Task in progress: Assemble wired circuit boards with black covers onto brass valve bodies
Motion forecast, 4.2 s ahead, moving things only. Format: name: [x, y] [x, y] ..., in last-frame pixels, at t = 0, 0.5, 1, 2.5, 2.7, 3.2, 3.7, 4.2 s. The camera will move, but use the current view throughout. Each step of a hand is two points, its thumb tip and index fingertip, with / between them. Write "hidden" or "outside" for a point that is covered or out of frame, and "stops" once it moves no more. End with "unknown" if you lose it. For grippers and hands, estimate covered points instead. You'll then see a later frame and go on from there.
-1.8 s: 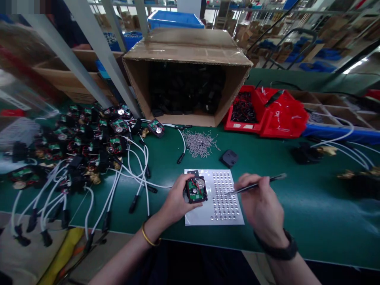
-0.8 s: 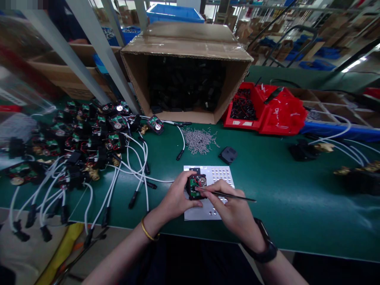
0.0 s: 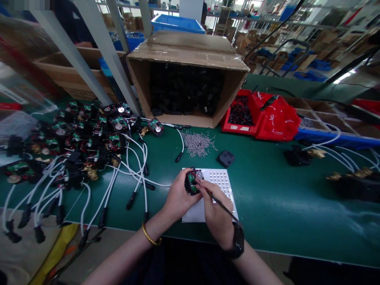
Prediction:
wired circuit board valve assembly: [194, 181] [189, 180] [182, 191] [206, 218] [206, 218] [193, 184] stops
metal tweezers: [218, 202] [244, 184] [222, 196] [240, 203] [240, 202] [238, 199] [223, 188] [221, 189]
left hand: [201, 192]/[194, 172] [196, 190]/[185, 170] [186, 203]/[184, 182] [210, 243]/[215, 197] [208, 240]/[213, 196] [199, 203]/[189, 173] stops
right hand: [203, 191]/[197, 184] [231, 179]/[228, 178] [212, 193]/[203, 189] [225, 198]/[223, 201] [225, 198]/[224, 201] [230, 194]/[229, 195] [215, 185]/[216, 186] [212, 186]/[212, 185]

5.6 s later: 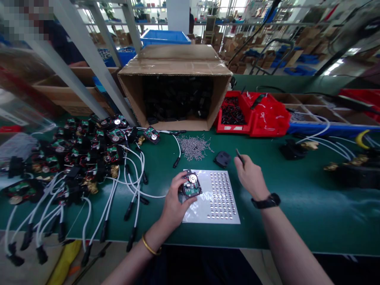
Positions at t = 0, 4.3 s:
left hand: [194, 198]/[186, 182] [179, 152]/[183, 159]
right hand: [236, 160]/[237, 158] [203, 154]/[205, 150]

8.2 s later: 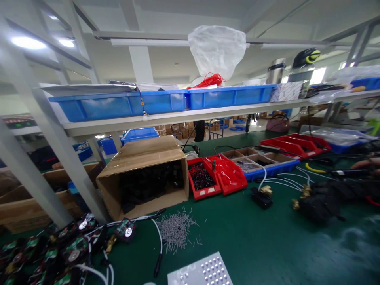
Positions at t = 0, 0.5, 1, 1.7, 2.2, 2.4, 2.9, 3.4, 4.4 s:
wired circuit board valve assembly: hidden hidden outside outside outside outside outside outside [229, 234]
metal tweezers: hidden hidden hidden [191, 260] [212, 271] [208, 279] outside outside hidden

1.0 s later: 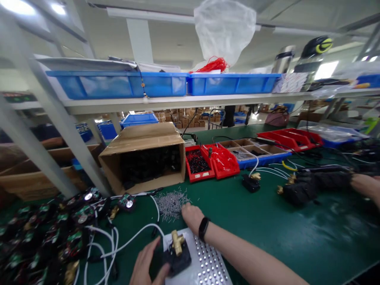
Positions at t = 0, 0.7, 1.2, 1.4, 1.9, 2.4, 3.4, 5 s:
wired circuit board valve assembly: [177, 253] [174, 249] [174, 249] [171, 247] [171, 246] [174, 246] [214, 206] hidden
metal tweezers: hidden [183, 224] [200, 234] [196, 239] [193, 255] [191, 256] hidden hidden
left hand: [162, 261]/[161, 240] [177, 231]/[179, 234] [170, 280]/[174, 279] [170, 275]/[174, 275] [167, 267]/[168, 273] [169, 265]/[166, 275] [216, 190]/[206, 169] [130, 207]/[122, 195]
right hand: [186, 210]/[183, 212] [180, 232]/[180, 234] [194, 240]/[194, 244] [192, 244]/[189, 246] [190, 258]/[190, 261] [192, 260]/[187, 263] [207, 221]/[212, 203] unknown

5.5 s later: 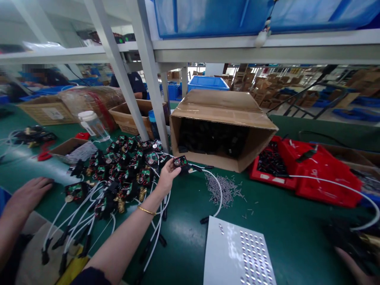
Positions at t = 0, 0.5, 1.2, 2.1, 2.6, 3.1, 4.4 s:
wired circuit board valve assembly: [180, 163] [180, 158] [202, 277] [215, 256] [203, 243] outside [215, 246]
left hand: [181, 168]/[178, 160] [177, 161]/[175, 156] [197, 234]/[220, 271] [221, 278]/[214, 240] [212, 265]/[200, 227] outside [228, 274]/[212, 229]

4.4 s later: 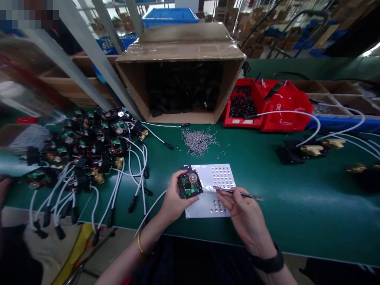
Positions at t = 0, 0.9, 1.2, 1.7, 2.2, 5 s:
metal tweezers: [239, 194] [221, 188] [220, 187] [220, 187] [222, 185] hidden
right hand: [232, 190]/[230, 191] [212, 186]/[214, 187] [211, 185]/[213, 186] [210, 185]/[212, 185] [211, 184]/[212, 184] [248, 171]/[245, 161]

